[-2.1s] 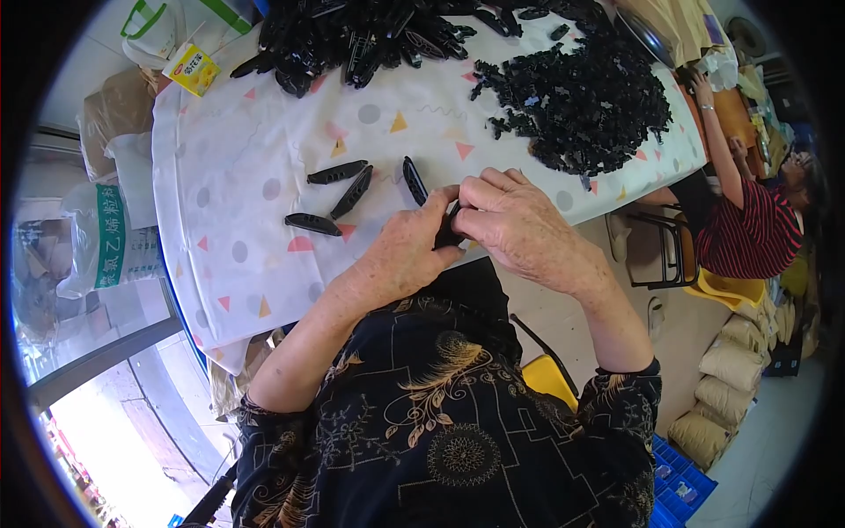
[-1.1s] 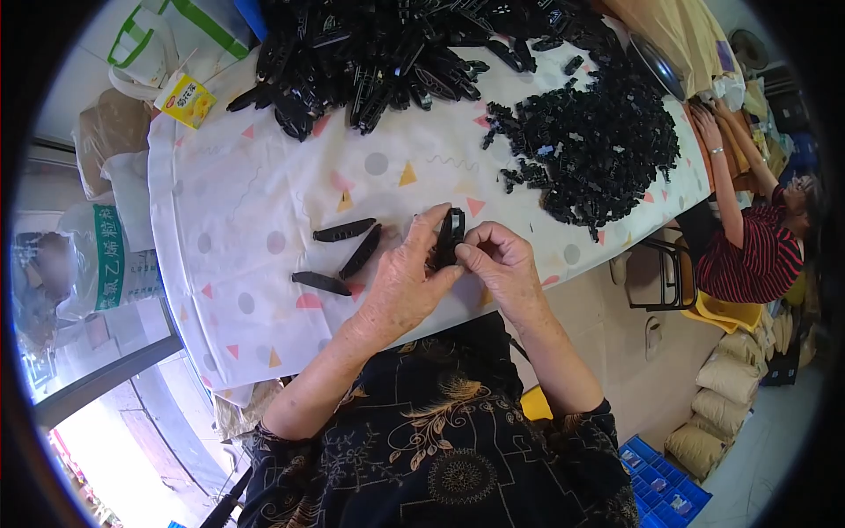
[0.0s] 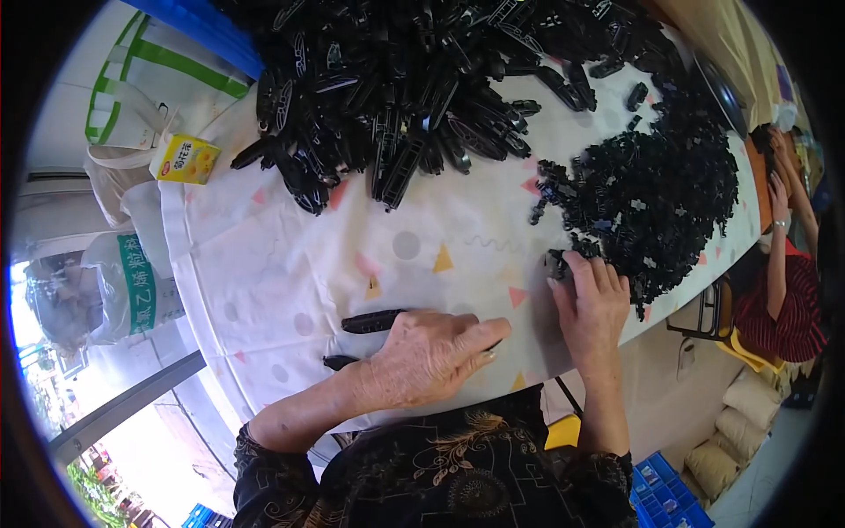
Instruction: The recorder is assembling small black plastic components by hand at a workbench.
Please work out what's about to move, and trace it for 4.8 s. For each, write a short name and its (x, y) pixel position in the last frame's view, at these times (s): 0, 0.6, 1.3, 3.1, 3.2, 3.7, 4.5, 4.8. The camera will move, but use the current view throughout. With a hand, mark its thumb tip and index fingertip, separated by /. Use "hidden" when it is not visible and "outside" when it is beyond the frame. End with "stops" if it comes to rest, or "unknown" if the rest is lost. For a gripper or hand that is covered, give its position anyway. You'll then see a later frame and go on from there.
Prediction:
black plastic hair clip: (486, 345) (419, 291) stops
black plastic hair clip: hidden (381, 124) (492, 345) (448, 296) (445, 289) (456, 277) (411, 300) (395, 308)
black plastic hair clip: hidden hidden hidden hidden hidden (398, 171) (398, 171) (385, 134)
small black plastic insert: (556, 264) (559, 278) (507, 363) hidden hidden hidden hidden hidden
left hand: (489, 356)/(496, 327) (392, 180)/(402, 150) (488, 356)/(490, 326) (450, 324)/(443, 290) (446, 318)/(438, 283) (448, 310)/(443, 247) (423, 292)/(438, 263) (390, 188)/(397, 177)
right hand: (564, 282)/(574, 259) (571, 285)/(567, 270) (516, 366)/(518, 360) (472, 311)/(472, 270) (466, 310)/(474, 259) (448, 303)/(446, 261) (570, 251)/(573, 232) (572, 255)/(571, 248)

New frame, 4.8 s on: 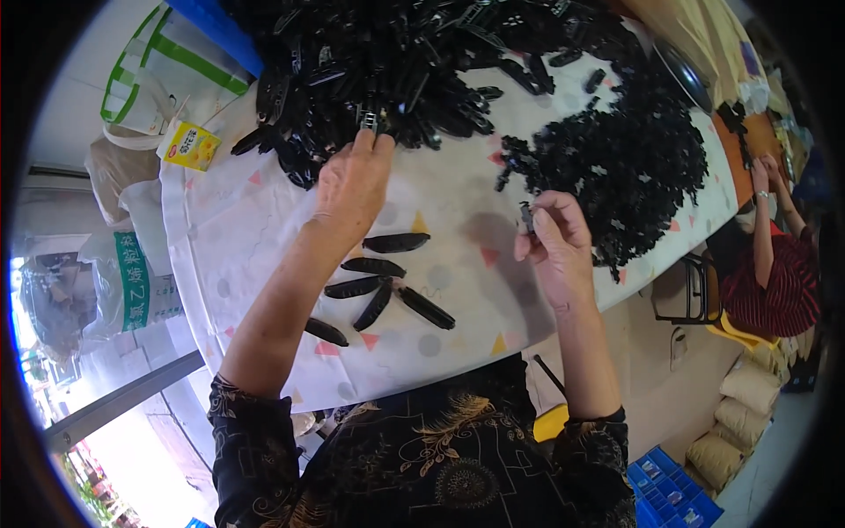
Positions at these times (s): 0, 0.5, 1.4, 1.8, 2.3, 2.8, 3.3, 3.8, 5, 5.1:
black plastic hair clip: hidden (392, 165) (490, 268) (484, 265) (475, 255) (458, 241) (391, 249) (325, 257) stops
black plastic hair clip: (370, 119) (368, 133) (363, 155) (363, 155) (363, 155) (363, 155) (363, 155) (369, 152) (507, 310) (505, 313)
small black plastic insert: (527, 216) (511, 264) hidden hidden hidden hidden hidden hidden hidden hidden
left hand: (375, 168)/(380, 157) (371, 193)/(378, 181) (478, 293)/(481, 241) (474, 289)/(473, 234) (476, 285)/(465, 231) (460, 275)/(451, 211) (382, 266)/(387, 226) (368, 177)/(365, 159) (491, 304)/(500, 287) (491, 308)/(499, 290)
right hand: (538, 213)/(538, 209) (522, 269)/(518, 262) (519, 282)/(505, 269) (512, 275)/(503, 271) (489, 267)/(490, 267) (457, 261)/(456, 228) (508, 212)/(511, 186) (515, 197)/(521, 189) (525, 323)/(524, 321) (525, 323)/(524, 321)

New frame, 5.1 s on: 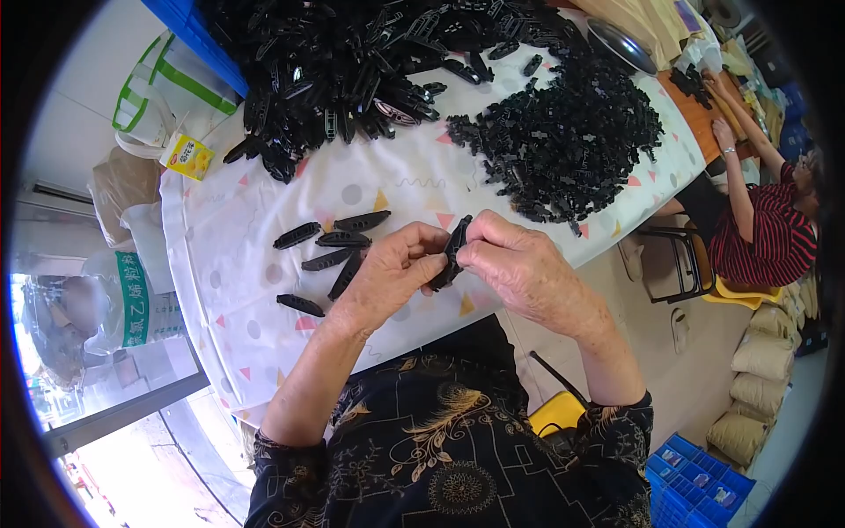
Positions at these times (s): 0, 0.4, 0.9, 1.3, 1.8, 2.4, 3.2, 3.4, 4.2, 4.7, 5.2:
black plastic hair clip: (327, 259) (327, 259) (327, 259) (327, 259) (327, 259) (327, 259) (327, 259) (327, 259) (305, 267) hidden hidden
black plastic hair clip: (345, 275) (345, 275) (345, 275) (345, 275) (345, 275) (345, 275) (345, 275) (345, 275) (310, 286) hidden hidden
black plastic hair clip: (362, 222) (362, 222) (362, 222) (362, 222) (362, 222) (362, 222) (362, 222) (362, 222) (324, 210) hidden hidden
black plastic hair clip: (343, 239) (343, 239) (343, 239) (343, 239) (343, 239) (343, 239) (343, 239) (343, 239) (301, 243) hidden hidden
black plastic hair clip: (452, 252) (466, 225) (487, 217) (475, 214) (458, 222) (476, 217) (483, 217) (488, 214) hidden hidden hidden
left hand: (445, 258)/(453, 244) (454, 238)/(458, 225) (469, 223)/(472, 212) (457, 221)/(462, 211) (445, 233)/(448, 222) (463, 234)/(467, 220) (484, 242)/(480, 198) (485, 238)/(490, 188) (372, 231)/(381, 214) (258, 218)/(252, 195) (387, 122)/(399, 116)
right hand: (478, 267)/(475, 262) (473, 243)/(482, 229) (492, 221)/(494, 228) (475, 225)/(479, 232) (466, 236)/(467, 239) (489, 235)/(492, 237) (489, 228)/(493, 198) (490, 225)/(495, 202) (492, 230)/(490, 217) (513, 191)/(512, 178) (507, 193)/(504, 184)

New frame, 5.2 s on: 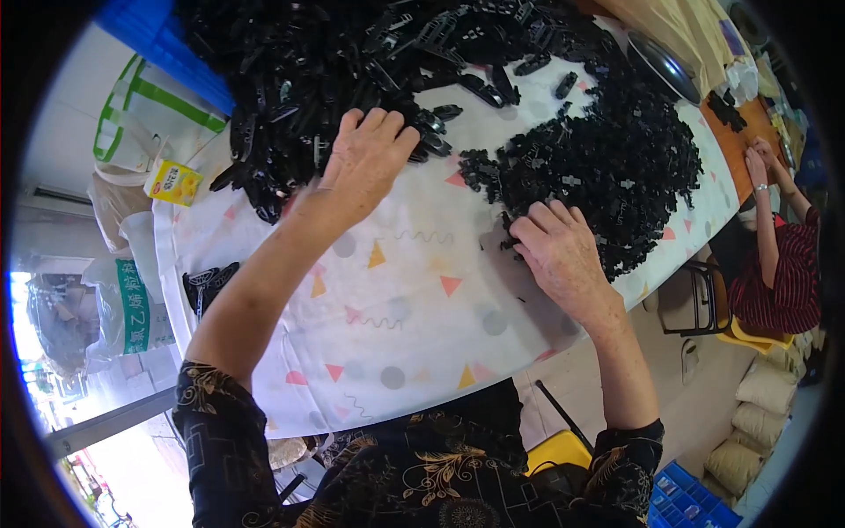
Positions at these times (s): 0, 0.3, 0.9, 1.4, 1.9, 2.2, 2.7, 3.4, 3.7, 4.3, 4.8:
black plastic hair clip: hidden (419, 143) (421, 314) (427, 368) (438, 321) (441, 296) (436, 253) (381, 140) (411, 292) (404, 353) (411, 345)
black plastic hair clip: hidden hidden hidden hidden hidden hidden hidden (410, 139) (449, 271) (445, 324) (450, 323)
small black plastic insert: hidden (505, 237) (465, 284) hidden hidden hidden hidden hidden hidden hidden hidden
small black plastic insert: hidden hidden hidden hidden hidden hidden hidden (531, 237) (518, 279) (462, 330) hidden
left hand: (390, 150)/(405, 144) (403, 164)/(413, 158) (406, 295)/(423, 291) (439, 330)/(445, 325) (442, 346)/(442, 299) (447, 336)/(432, 268) (440, 265)/(444, 221) (412, 147)/(411, 119) (443, 259)/(436, 250) (429, 330)/(429, 305) (441, 336)/(436, 308)
right hand: (528, 246)/(526, 238) (520, 246)/(520, 239) (481, 292)/(478, 285) (462, 359)/(454, 358) (451, 329)/(456, 286) (437, 320)/(432, 278) (491, 284)/(492, 252) (534, 249)/(542, 236) (532, 288)/(529, 273) (470, 343)/(470, 339) (466, 345)/(468, 337)

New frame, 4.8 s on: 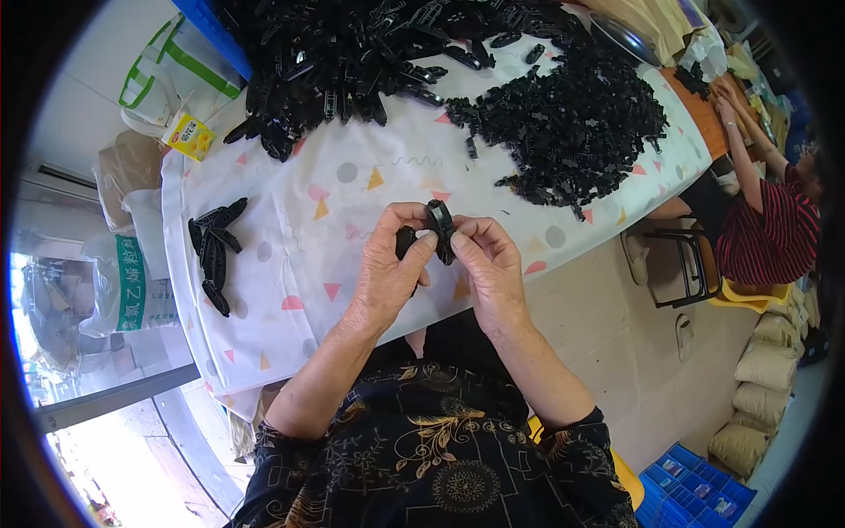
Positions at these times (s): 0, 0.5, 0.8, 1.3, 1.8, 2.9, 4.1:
black plastic hair clip: (405, 247) (422, 254) (416, 252) (365, 253) hidden (269, 213) (269, 213)
black plastic hair clip: (441, 231) (445, 225) (438, 223) (385, 235) (323, 222) stops
black plastic hair clip: hidden hidden (421, 93) (421, 93) (425, 91) (349, 250) (344, 312)
small black plastic insert: (471, 148) (471, 148) (471, 148) (471, 148) (470, 149) (354, 238) hidden
left hand: (434, 237)/(427, 211) (449, 257)/(438, 208) (439, 252)/(430, 196) (384, 248)/(387, 211) (398, 115)/(414, 96) (365, 264)/(355, 227) (353, 325)/(368, 274)
right hand: (457, 240)/(458, 235) (445, 241)/(442, 214) (435, 237)/(433, 220) (415, 222)/(424, 206) (479, 161)/(481, 148) (384, 248)/(373, 242) (353, 290)/(335, 306)

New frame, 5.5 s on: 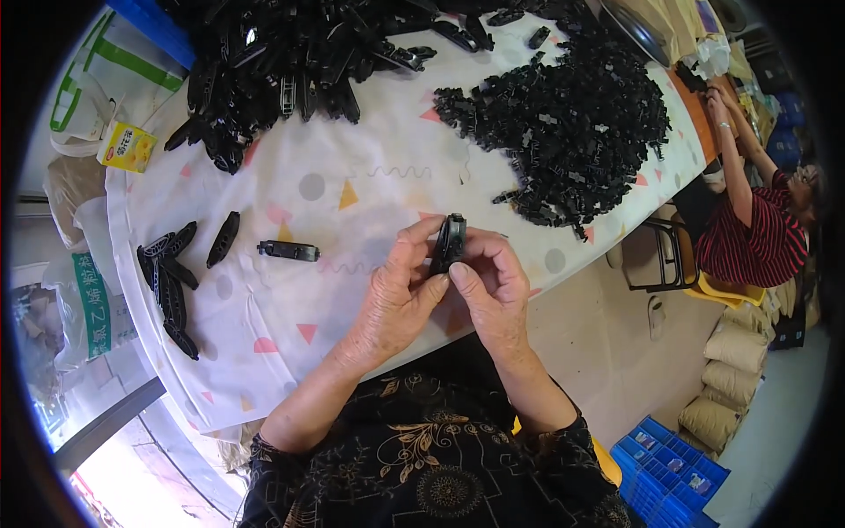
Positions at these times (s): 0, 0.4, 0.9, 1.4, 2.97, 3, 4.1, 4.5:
black plastic hair clip: (448, 246) (437, 241) (440, 252) (435, 265) (265, 273) stops
black plastic hair clip: hidden hidden hidden hidden hidden hidden (359, 196) (350, 230)
small black plastic insert: hidden hidden hidden hidden hidden hidden (464, 115) (424, 153)
left hand: (443, 279)/(435, 217) (434, 277)/(423, 212) (438, 285)/(428, 220) (438, 298)/(419, 233) (306, 272)/(310, 240) (308, 255)/(312, 222) (378, 207)/(366, 194) (335, 237)/(357, 204)
right hand: (454, 268)/(460, 255) (447, 261)/(451, 257) (444, 274)/(458, 260) (449, 289)/(452, 286) (476, 157)/(490, 138) (480, 150)/(491, 133) (470, 120)/(473, 108) (434, 164)/(438, 158)

